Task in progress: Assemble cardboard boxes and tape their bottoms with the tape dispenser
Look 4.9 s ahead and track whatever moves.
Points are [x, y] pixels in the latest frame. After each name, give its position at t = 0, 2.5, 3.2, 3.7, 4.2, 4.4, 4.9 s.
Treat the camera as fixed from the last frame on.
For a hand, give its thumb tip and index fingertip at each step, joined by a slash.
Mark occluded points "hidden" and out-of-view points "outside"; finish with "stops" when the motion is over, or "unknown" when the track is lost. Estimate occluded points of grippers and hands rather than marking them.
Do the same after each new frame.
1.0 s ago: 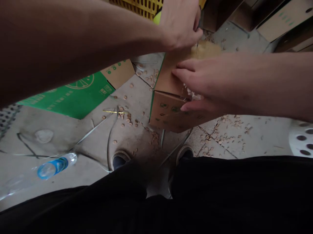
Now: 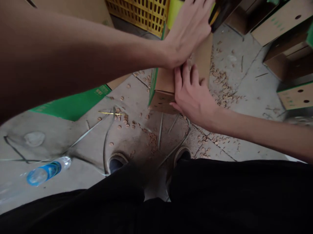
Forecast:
brown and green cardboard box: [181, 68] [179, 71] [180, 91] [182, 88] [183, 83] [179, 80] [180, 80]
yellow tape dispenser: [188, 11] [193, 7] [200, 17] [202, 16] [195, 15] [185, 4] [186, 1]
left hand: [198, 23]/outside [193, 45]/[195, 34] [195, 66]/[234, 22] [195, 57]/outside [192, 43]/[181, 36] [190, 29]/[180, 21] [187, 32]/[181, 23]
right hand: [172, 96]/[176, 68] [183, 99]/[185, 100] [177, 105]/[176, 111] [180, 102]/[175, 110] [191, 105]/[191, 105] [190, 94]/[193, 95] [172, 123]/[167, 118]

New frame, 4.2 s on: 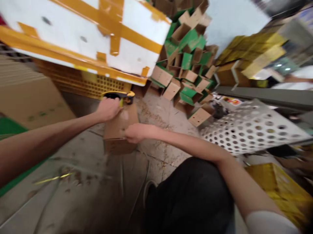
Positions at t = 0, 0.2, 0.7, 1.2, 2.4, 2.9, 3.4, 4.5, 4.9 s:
yellow tape dispenser: [118, 98] [111, 95] [112, 93] [112, 95] hidden hidden [131, 110] hidden [138, 97]
brown and green cardboard box: [27, 120] [27, 120] [27, 120] [27, 120] [27, 120] [27, 120] [27, 120] outside outside
right hand: [127, 140]/[129, 140] [123, 134]/[126, 134] [121, 158]/[118, 156] [112, 154]/[111, 152] unknown

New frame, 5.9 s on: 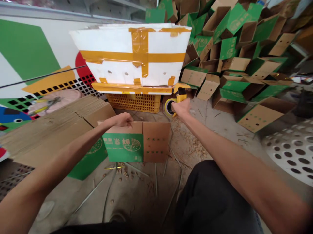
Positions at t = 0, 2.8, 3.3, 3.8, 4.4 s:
yellow tape dispenser: hidden [181, 114] [203, 145] [203, 148] [224, 148]
brown and green cardboard box: [137, 142] [153, 133] [167, 144] [166, 142] [166, 142]
left hand: [131, 127]/[130, 126] [138, 123]/[136, 130] [146, 122]/[144, 125] [147, 129]/[150, 121] [147, 129]/[150, 121]

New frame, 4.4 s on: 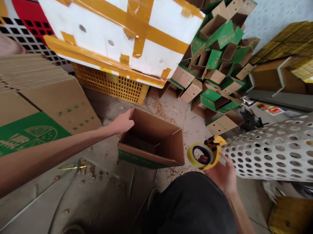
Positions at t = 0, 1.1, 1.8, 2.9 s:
yellow tape dispenser: [206, 153] [176, 133] [182, 131] [183, 115]
right hand: [218, 151]/[204, 154] [173, 139]/[177, 132] [178, 138]/[181, 132] [181, 121]/[184, 115]

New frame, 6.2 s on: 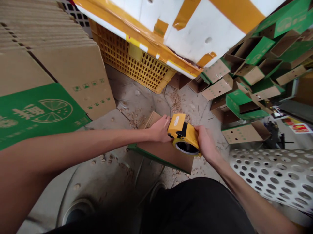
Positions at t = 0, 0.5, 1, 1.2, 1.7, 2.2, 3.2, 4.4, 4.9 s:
yellow tape dispenser: [183, 135] [176, 134] [184, 135] [187, 136] [183, 134] [174, 130] stops
right hand: [195, 124]/[194, 136] [182, 120]/[189, 138] [195, 127]/[197, 138] [197, 128]/[198, 138] [192, 124]/[194, 136] [183, 120]/[185, 131] stops

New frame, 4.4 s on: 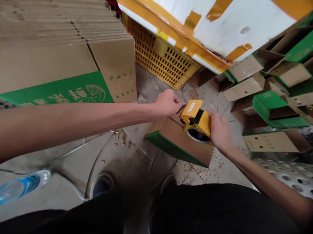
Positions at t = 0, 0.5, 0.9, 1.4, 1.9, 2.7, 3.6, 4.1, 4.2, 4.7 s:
left hand: [187, 105]/[181, 111] [184, 104]/[188, 105] unknown

